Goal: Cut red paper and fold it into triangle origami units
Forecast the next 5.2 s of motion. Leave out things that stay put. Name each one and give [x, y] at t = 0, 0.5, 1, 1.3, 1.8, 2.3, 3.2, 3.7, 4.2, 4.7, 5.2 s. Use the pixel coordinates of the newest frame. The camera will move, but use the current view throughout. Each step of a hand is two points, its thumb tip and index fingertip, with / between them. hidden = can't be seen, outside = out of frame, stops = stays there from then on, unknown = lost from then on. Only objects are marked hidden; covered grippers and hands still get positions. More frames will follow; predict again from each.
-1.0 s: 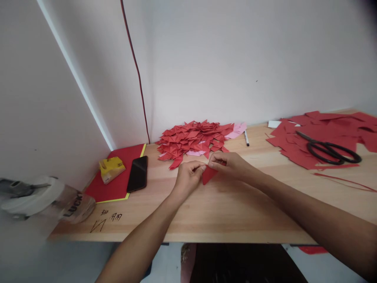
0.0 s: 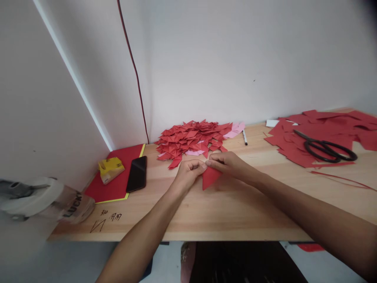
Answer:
red paper triangle: [210, 176] [206, 174] [205, 175] [207, 178] [209, 177] [215, 170] [211, 173] [212, 172] [216, 166] [216, 167] [206, 161]
left hand: [210, 165]/[207, 174] [206, 165]/[204, 170] [205, 166]/[202, 172] [210, 170]/[203, 170] [211, 170]/[206, 175] [211, 169]/[208, 180] [207, 165]/[204, 173] [209, 164]/[201, 175] [210, 167]/[204, 178] [211, 166]/[208, 169] [204, 161]/[201, 166]
right hand: [206, 163]/[220, 167] [207, 162]/[223, 164] [208, 163]/[226, 167] [207, 169]/[213, 172] [209, 167]/[214, 171] [213, 160]/[219, 164] [208, 162]/[215, 167] [208, 161]/[218, 166] [210, 156]/[226, 161] [207, 167]/[220, 175] [206, 168]/[218, 170]

